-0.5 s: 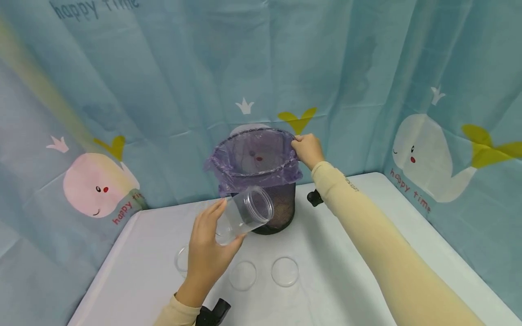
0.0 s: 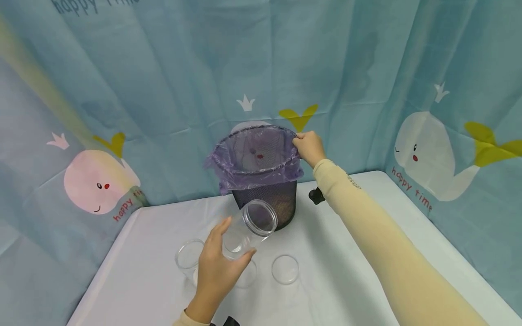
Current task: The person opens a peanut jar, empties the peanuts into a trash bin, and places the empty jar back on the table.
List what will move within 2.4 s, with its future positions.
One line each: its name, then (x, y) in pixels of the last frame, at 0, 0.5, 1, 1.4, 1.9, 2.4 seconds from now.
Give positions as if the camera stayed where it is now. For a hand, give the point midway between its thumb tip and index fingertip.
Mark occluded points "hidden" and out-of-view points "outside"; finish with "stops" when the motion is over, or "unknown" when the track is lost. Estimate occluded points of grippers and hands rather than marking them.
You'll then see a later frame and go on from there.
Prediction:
clear plastic jar: (249, 230) (244, 243) (254, 261) (260, 273) (263, 280) hidden
left hand: (235, 237) (236, 253) (249, 271) (255, 284) (259, 289) unknown

